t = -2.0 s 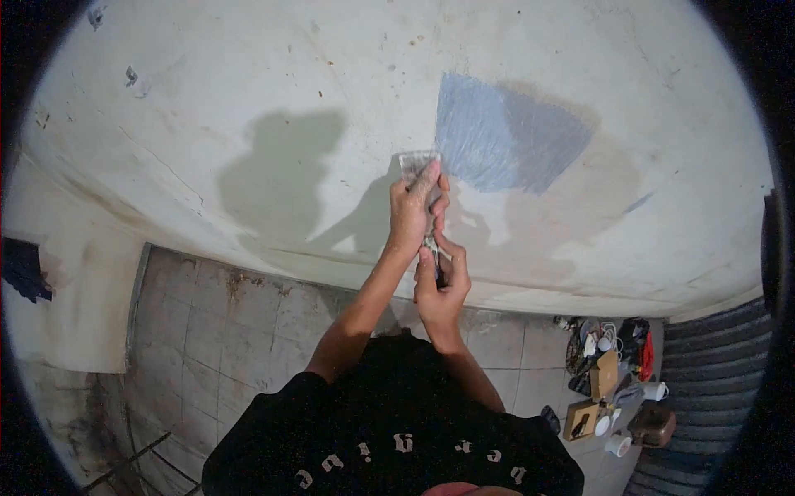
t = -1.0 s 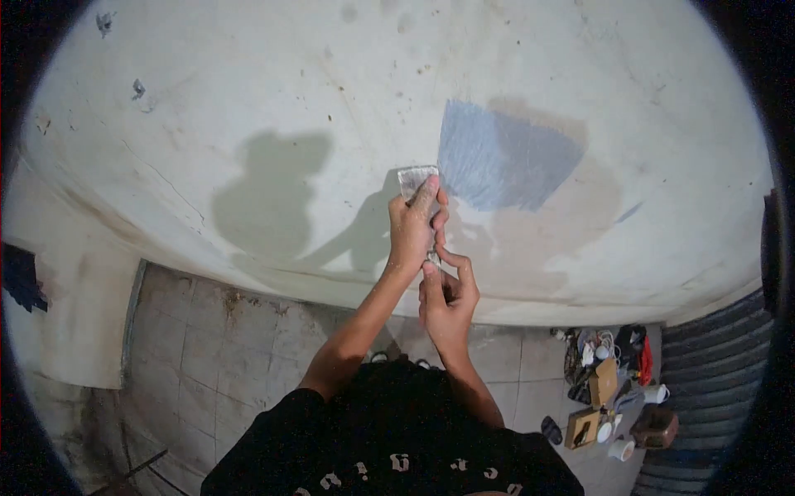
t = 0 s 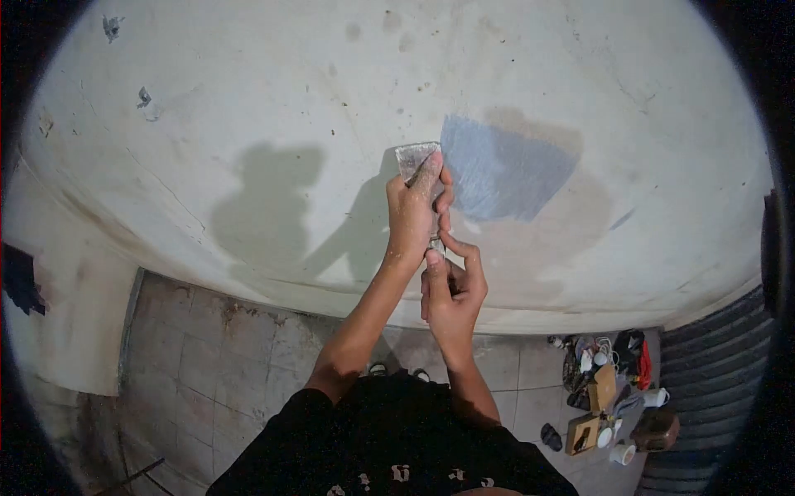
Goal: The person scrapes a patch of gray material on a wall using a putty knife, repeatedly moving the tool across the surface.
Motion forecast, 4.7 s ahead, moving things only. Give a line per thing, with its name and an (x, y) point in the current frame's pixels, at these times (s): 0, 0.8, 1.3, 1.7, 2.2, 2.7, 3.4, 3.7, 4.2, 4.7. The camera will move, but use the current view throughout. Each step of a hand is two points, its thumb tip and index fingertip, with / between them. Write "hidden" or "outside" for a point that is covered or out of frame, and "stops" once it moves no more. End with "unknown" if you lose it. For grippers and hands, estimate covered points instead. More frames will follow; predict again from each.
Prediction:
metal putty knife with black handle: (435, 221) (434, 220) (434, 226) (439, 199) (430, 238) (436, 256) (435, 248) stops
left hand: (436, 158)/(446, 192) (436, 157)/(447, 189) (440, 154)/(448, 185) (442, 131)/(453, 168) (431, 172)/(442, 198) (421, 205)/(438, 217) (435, 194)/(449, 210) stops
right hand: (432, 261)/(438, 245) (431, 259)/(439, 244) (433, 256)/(440, 240) (439, 241)/(444, 223) (430, 279)/(445, 254) (442, 288)/(435, 269) (438, 285)/(445, 258) stops

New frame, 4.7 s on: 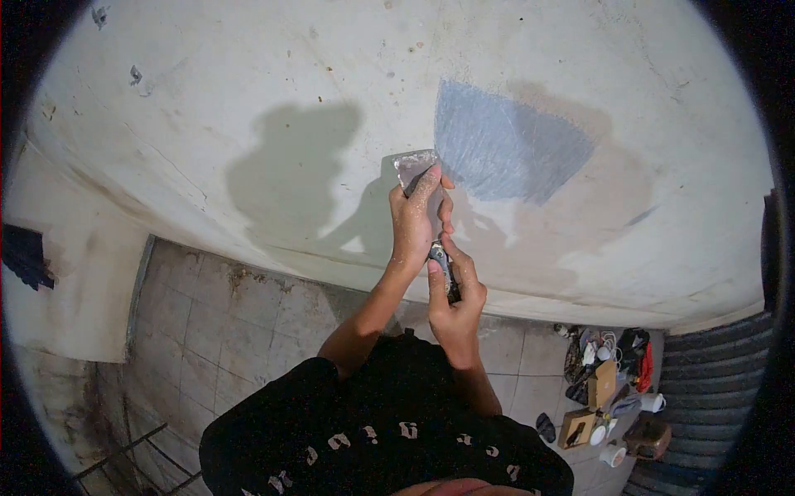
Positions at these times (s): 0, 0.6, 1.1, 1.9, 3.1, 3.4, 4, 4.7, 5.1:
metal putty knife with black handle: (435, 226) (434, 227) (430, 227) (431, 184) (423, 218) (422, 218) (423, 221) (426, 209) (428, 202)
left hand: (433, 167)/(446, 188) (434, 166)/(445, 188) (433, 163)/(443, 189) (436, 119)/(443, 149) (434, 145)/(440, 175) (435, 142)/(440, 174) (434, 153)/(441, 183) (438, 143)/(441, 172) (437, 132)/(443, 163)
right hand: (433, 265)/(443, 238) (433, 266)/(443, 239) (428, 265)/(440, 240) (424, 231)/(438, 207) (417, 250)/(432, 227) (415, 251)/(430, 227) (416, 255)/(431, 231) (421, 247)/(434, 225) (422, 249)/(435, 225)

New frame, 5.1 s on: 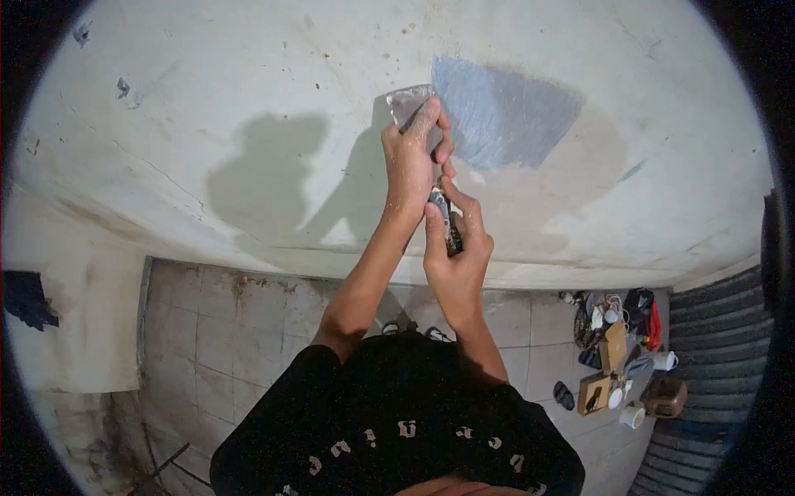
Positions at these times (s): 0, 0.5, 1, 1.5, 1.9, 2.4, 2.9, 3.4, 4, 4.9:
metal putty knife with black handle: (434, 172) (431, 183) (432, 179) (429, 178) (431, 197) (427, 191) (428, 175) (425, 184) (425, 174) (425, 184)
left hand: (435, 106)/(444, 134) (434, 104)/(443, 135) (433, 103)/(443, 134) (435, 110)/(441, 140) (434, 126)/(441, 153) (431, 125)/(438, 153) (433, 110)/(441, 139) (434, 113)/(438, 143) (433, 106)/(438, 136) (434, 105)/(439, 136)

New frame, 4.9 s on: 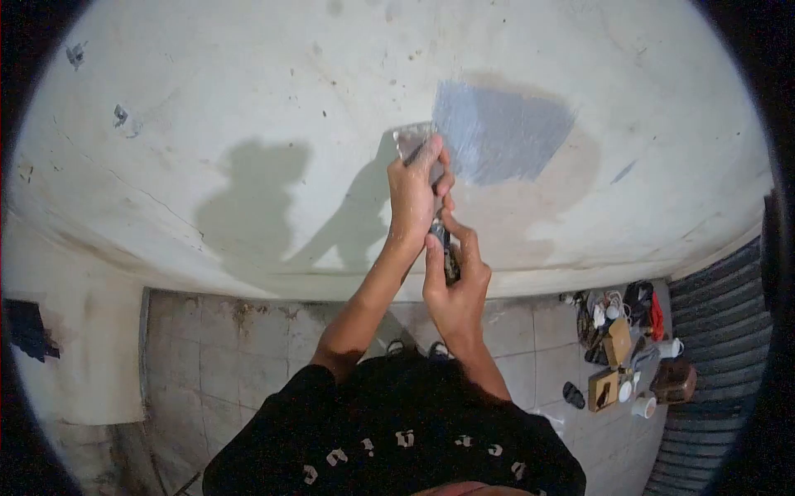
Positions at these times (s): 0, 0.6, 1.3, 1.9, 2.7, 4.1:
metal putty knife with black handle: (436, 206) (439, 197) (441, 180) (442, 185) (441, 181) (455, 182)
left hand: (440, 129)/(446, 159) (441, 118)/(449, 150) (443, 108)/(451, 140) (443, 105)/(452, 137) (443, 108)/(452, 139) (469, 112)/(473, 143)
right hand: (433, 237)/(444, 214) (439, 230)/(450, 203) (438, 226)/(450, 199) (438, 224)/(451, 196) (439, 223)/(450, 194) (449, 221)/(464, 196)

